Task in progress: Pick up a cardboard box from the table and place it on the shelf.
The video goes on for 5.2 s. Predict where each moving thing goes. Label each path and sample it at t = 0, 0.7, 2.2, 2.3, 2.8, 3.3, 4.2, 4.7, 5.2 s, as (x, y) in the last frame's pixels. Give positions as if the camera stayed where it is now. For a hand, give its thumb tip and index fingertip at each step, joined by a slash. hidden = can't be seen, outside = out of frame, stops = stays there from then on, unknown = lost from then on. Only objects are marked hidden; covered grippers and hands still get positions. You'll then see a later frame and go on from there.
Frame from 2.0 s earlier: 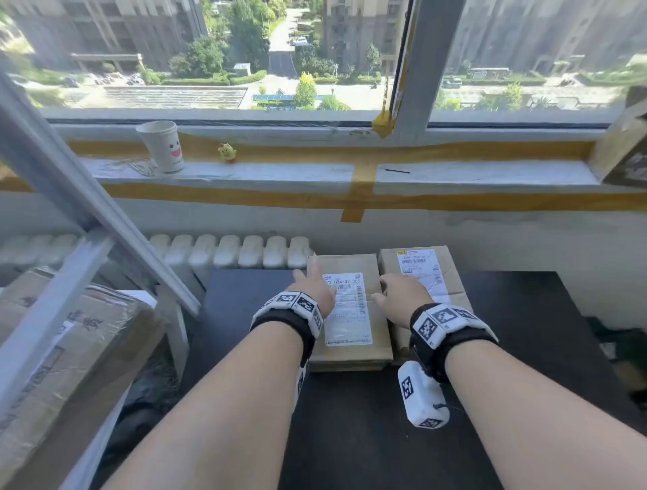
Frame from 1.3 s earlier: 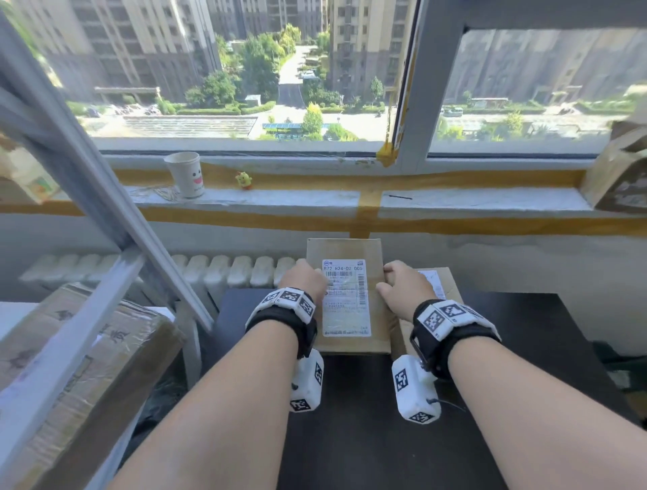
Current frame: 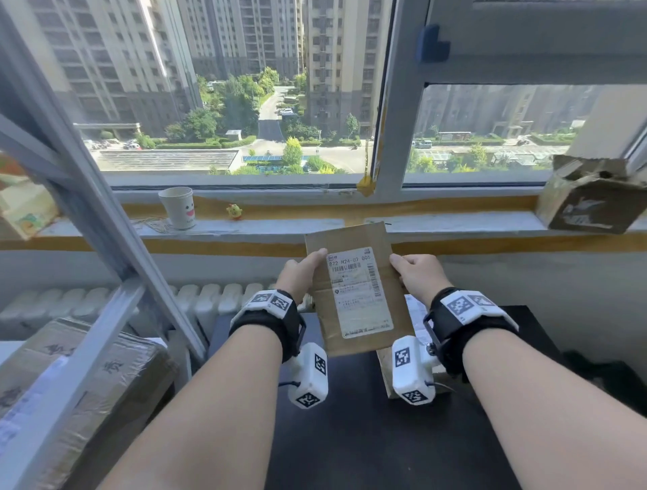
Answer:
brown cardboard box with large white label: (358, 289) (409, 437) hidden hidden hidden hidden hidden hidden hidden
left hand: (329, 244)/(310, 264) (365, 373)/(353, 379) unknown
right hand: (390, 256)/(386, 279) (446, 379)/(432, 388) unknown

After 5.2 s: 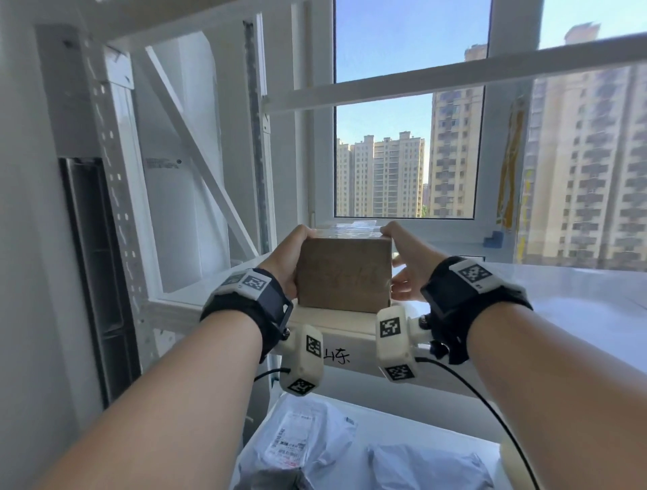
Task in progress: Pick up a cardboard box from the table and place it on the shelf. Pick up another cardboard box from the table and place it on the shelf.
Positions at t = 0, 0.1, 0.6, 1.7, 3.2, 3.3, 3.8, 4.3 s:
brown cardboard box with large white label: (345, 268) (344, 269) (367, 274) hidden hidden hidden hidden hidden
left hand: (321, 233)/(336, 246) (320, 236)/(333, 248) (360, 208)/(360, 190) unknown
right hand: (377, 236)/(381, 263) (377, 236)/(381, 264) (441, 256)/(446, 254) unknown

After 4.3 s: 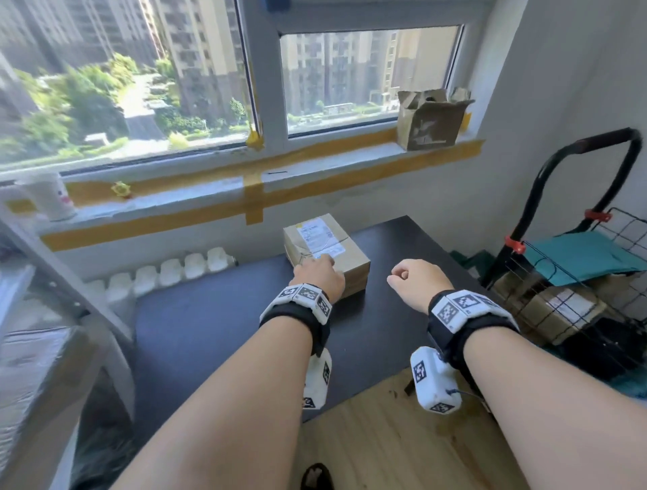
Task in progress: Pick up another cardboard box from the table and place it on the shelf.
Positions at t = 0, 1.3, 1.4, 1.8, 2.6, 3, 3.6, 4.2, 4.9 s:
creased cardboard box with yellow-marked label: (328, 253) (324, 254) (323, 248) (315, 235) (307, 243) (331, 269) (361, 379) outside hidden
left hand: (336, 271)/(330, 263) (298, 234)/(290, 254) (295, 225)/(288, 249) (285, 211)/(283, 236) (277, 220)/(278, 233) (298, 245)/(300, 256) (309, 350)/(320, 356) outside unknown
right hand: (394, 276)/(394, 276) (332, 234)/(344, 249) (329, 226)/(341, 243) (320, 204)/(329, 232) (320, 202)/(318, 233) (351, 230)/(342, 260) (386, 318)/(379, 360) outside unknown

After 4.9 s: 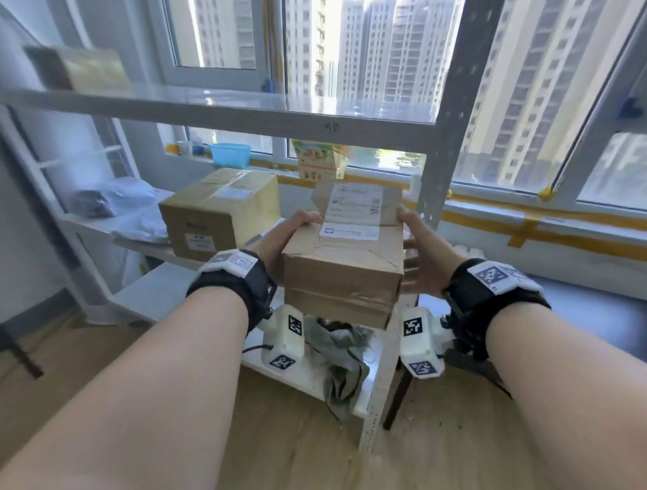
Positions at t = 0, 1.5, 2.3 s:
creased cardboard box with yellow-marked label: (347, 251) (340, 83) (334, 81)
left hand: (324, 219)/(343, 236) (313, 42)/(318, 67) (301, 37)/(314, 73)
right hand: (395, 211)/(386, 250) (371, 42)/(369, 77) (364, 42)/(354, 76)

